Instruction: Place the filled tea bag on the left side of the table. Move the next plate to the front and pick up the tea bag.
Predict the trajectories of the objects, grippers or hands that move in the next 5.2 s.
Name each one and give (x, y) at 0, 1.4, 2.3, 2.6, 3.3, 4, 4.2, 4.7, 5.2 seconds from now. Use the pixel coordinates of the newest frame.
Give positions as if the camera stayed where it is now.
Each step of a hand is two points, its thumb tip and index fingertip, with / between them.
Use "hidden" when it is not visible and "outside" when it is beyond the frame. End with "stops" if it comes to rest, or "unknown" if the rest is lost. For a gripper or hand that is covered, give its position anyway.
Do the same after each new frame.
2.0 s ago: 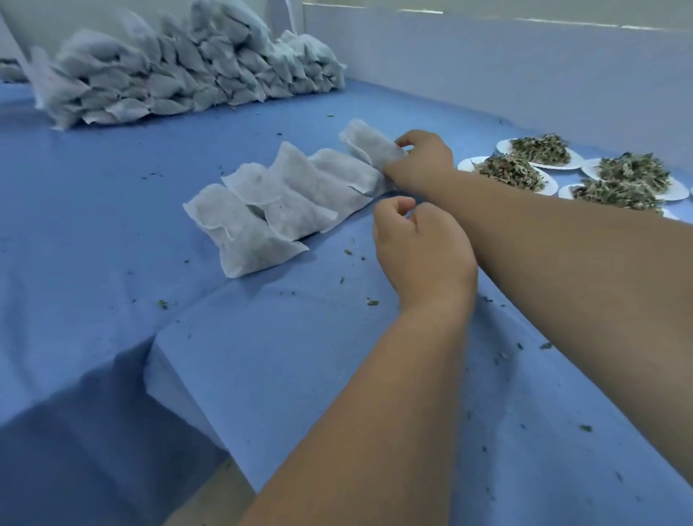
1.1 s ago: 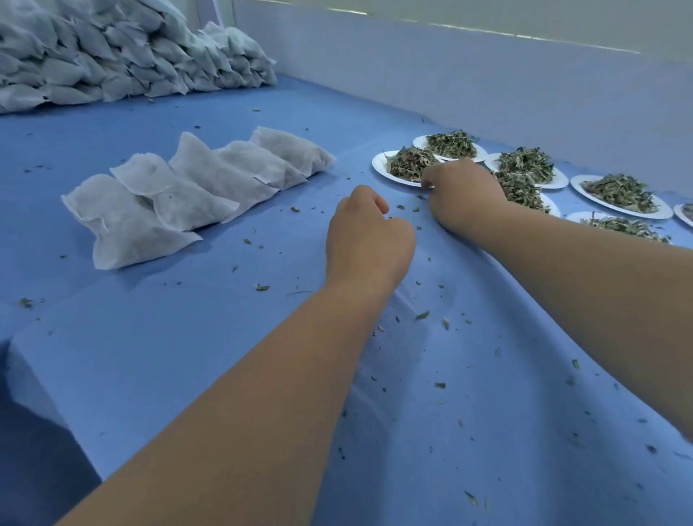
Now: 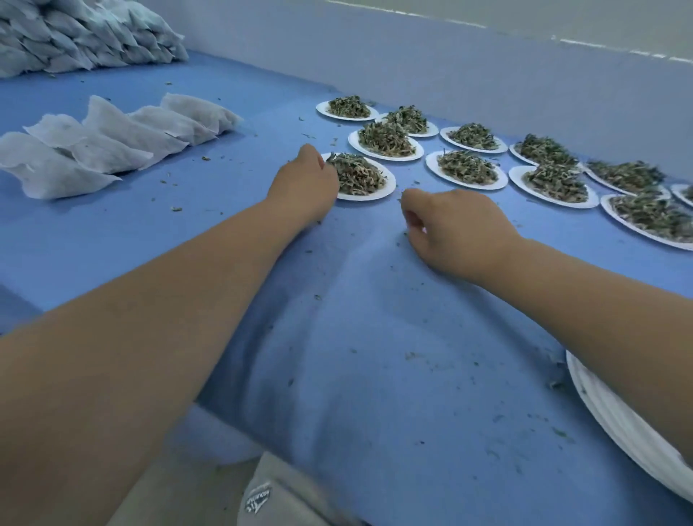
white paper plate: (355, 178) outside outside outside outside stops
bunch of dry tea leaves: (354, 174) outside outside outside stops
left hand: (319, 164)/(317, 168) (576, 258)/(567, 276) (606, 323)/(601, 348) (598, 322)/(593, 338) outside outside outside outside outside
right hand: (418, 222)/(418, 220) outside outside outside outside outside outside outside outside

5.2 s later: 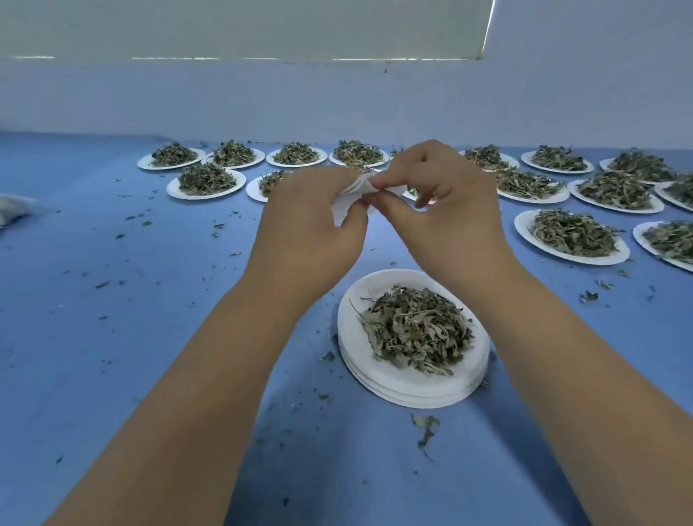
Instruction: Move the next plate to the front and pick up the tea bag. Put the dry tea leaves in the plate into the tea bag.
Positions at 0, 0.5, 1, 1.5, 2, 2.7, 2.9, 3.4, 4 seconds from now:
white drawstring tea bag: (357, 195) (348, 242) (337, 249) (343, 243) (343, 254) (355, 263) (351, 274) (349, 271) (372, 269)
bunch of dry tea leaves: (416, 329) (416, 329) (416, 329) (416, 329) (416, 329) (405, 310) (416, 318) (426, 312) (425, 319)
left hand: (355, 197)/(375, 190) (349, 252)/(359, 223) (350, 282)/(365, 207) (343, 267)/(360, 222) (345, 270)/(352, 243) (348, 279)/(353, 256) (350, 289)/(349, 263) (334, 287)/(346, 260) (361, 282)/(377, 259)
right hand: (369, 189)/(365, 180) (362, 246)/(362, 241) (361, 278)/(356, 279) (343, 262)/(348, 263) (363, 248)/(360, 254) (372, 328)/(371, 288) (400, 342)/(384, 283) (435, 294)/(423, 280) (436, 295)/(426, 274)

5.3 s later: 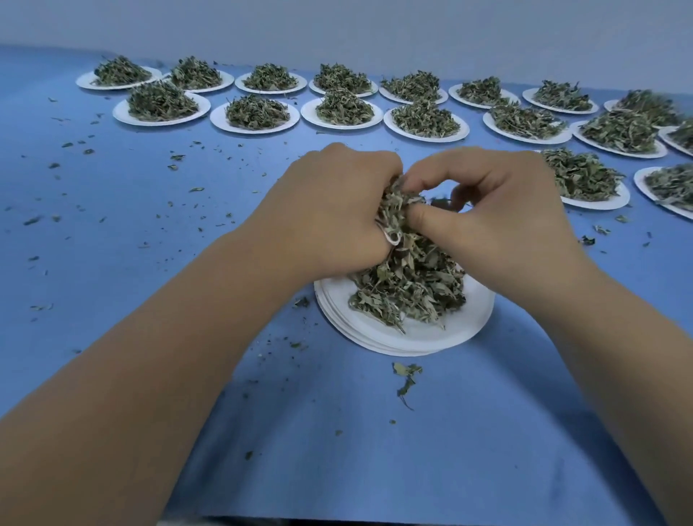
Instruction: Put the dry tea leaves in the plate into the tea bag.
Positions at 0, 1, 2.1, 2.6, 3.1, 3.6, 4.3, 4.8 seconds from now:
white drawstring tea bag: (387, 222) (376, 192) (396, 187) (377, 193) (396, 195) (385, 199) (351, 200) (347, 209)
left hand: (378, 220)/(380, 204) (366, 218)/(404, 89) (370, 206)/(375, 193) (372, 201)/(366, 201) (386, 208)/(383, 185) (370, 214)/(351, 215) (313, 209)/(374, 133) (346, 228)/(365, 191)
right hand: (406, 212)/(401, 195) (389, 208)/(391, 178) (394, 194)/(404, 187) (389, 187)/(373, 188) (406, 203)/(413, 192) (386, 210)/(386, 203) (385, 204)/(393, 193) (397, 205)/(402, 192)

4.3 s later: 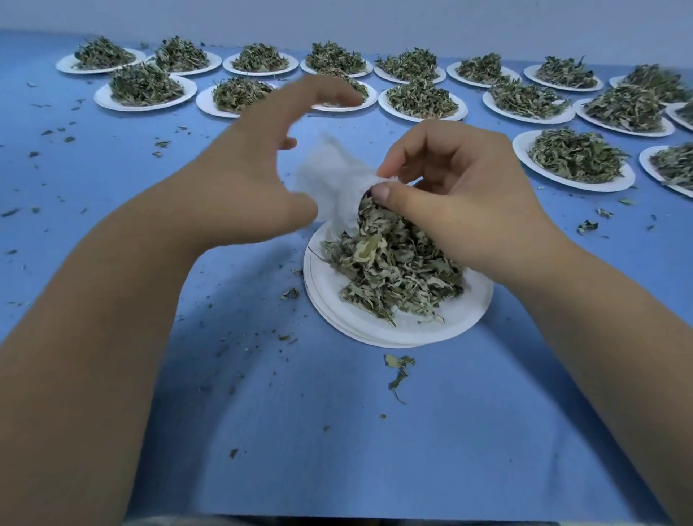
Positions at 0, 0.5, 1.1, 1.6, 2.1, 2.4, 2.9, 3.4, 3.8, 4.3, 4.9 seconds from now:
white drawstring tea bag: (339, 184) (338, 194) (340, 201) (353, 203) (350, 194) (362, 197) (373, 212) (363, 210) (377, 234) (370, 232) (377, 236)
bunch of dry tea leaves: (396, 260) (399, 262) (391, 254) (409, 242) (404, 250) (408, 256) (412, 258) (406, 247) (413, 254) (410, 258) (405, 269)
left hand: (300, 195)/(363, 111) (337, 214)/(356, 175) (314, 214)/(350, 187) (350, 227)/(363, 189) (349, 214)/(334, 201) (361, 217)/(363, 195) (366, 228)/(372, 205) (359, 220)/(393, 132) (362, 234)/(417, 147) (351, 228)/(420, 126) (357, 228)/(434, 126)
right hand: (375, 188)/(384, 176) (387, 189)/(394, 174) (382, 235)/(382, 211) (399, 191)/(404, 179) (380, 178)/(378, 196) (383, 198)/(382, 192) (377, 209)/(392, 189) (394, 221)/(382, 184) (397, 219)/(378, 212) (400, 210)/(373, 201) (381, 221)/(366, 223)

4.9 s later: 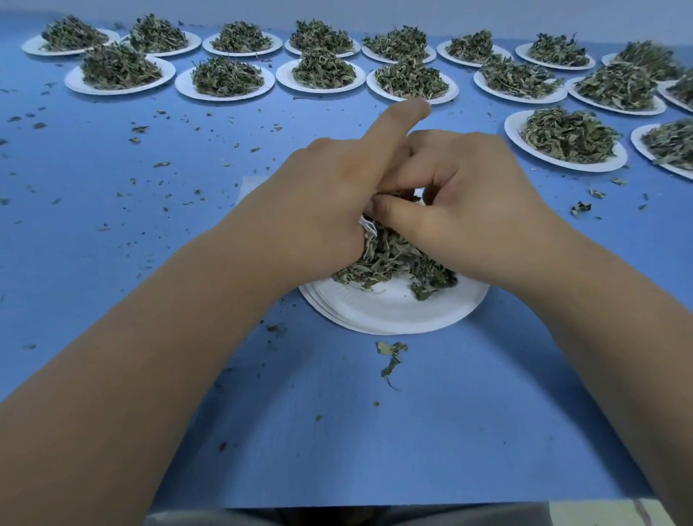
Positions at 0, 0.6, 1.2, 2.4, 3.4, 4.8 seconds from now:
white drawstring tea bag: (366, 221) (361, 221) (363, 217) (380, 177) (371, 157) (380, 201)
left hand: (346, 212)/(424, 102) (337, 206)/(409, 100) (338, 211)/(427, 62) (388, 178)/(371, 171) (356, 154)/(351, 148) (391, 169)/(390, 172)
right hand: (370, 205)/(354, 207) (382, 190)/(363, 198) (365, 192)/(364, 170) (398, 177)/(394, 125) (400, 163)/(396, 126) (388, 176)/(382, 152)

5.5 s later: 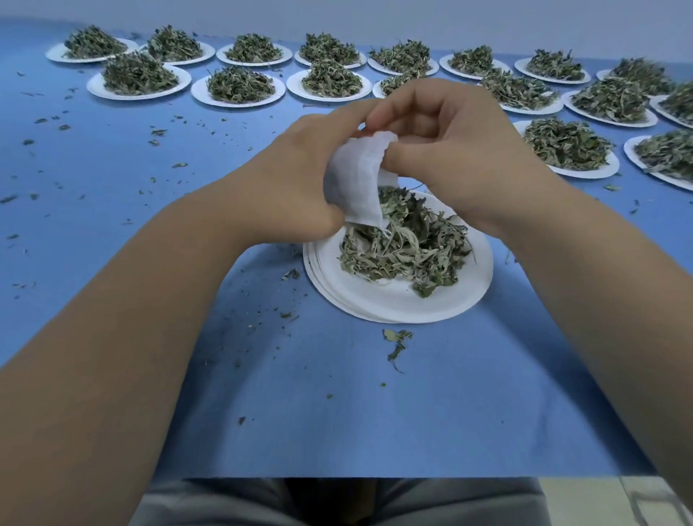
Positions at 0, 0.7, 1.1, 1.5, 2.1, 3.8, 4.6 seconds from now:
white drawstring tea bag: (357, 179) (354, 168) (357, 180) (346, 180) (326, 166) (372, 197) (361, 190)
bunch of dry tea leaves: (405, 241) (394, 231) (401, 221) (385, 226) (419, 187) (422, 229) (421, 227)
left hand: (347, 207)/(391, 123) (344, 192)/(361, 144) (348, 202)/(356, 184) (334, 198)/(343, 184) (286, 171)/(312, 157) (365, 220)/(395, 130) (352, 206)/(348, 179)
right hand: (387, 160)/(372, 139) (375, 267)/(382, 198) (391, 243)/(395, 223) (346, 245)/(367, 249) (387, 189)/(399, 180) (409, 205)/(366, 184) (423, 234)/(410, 210)

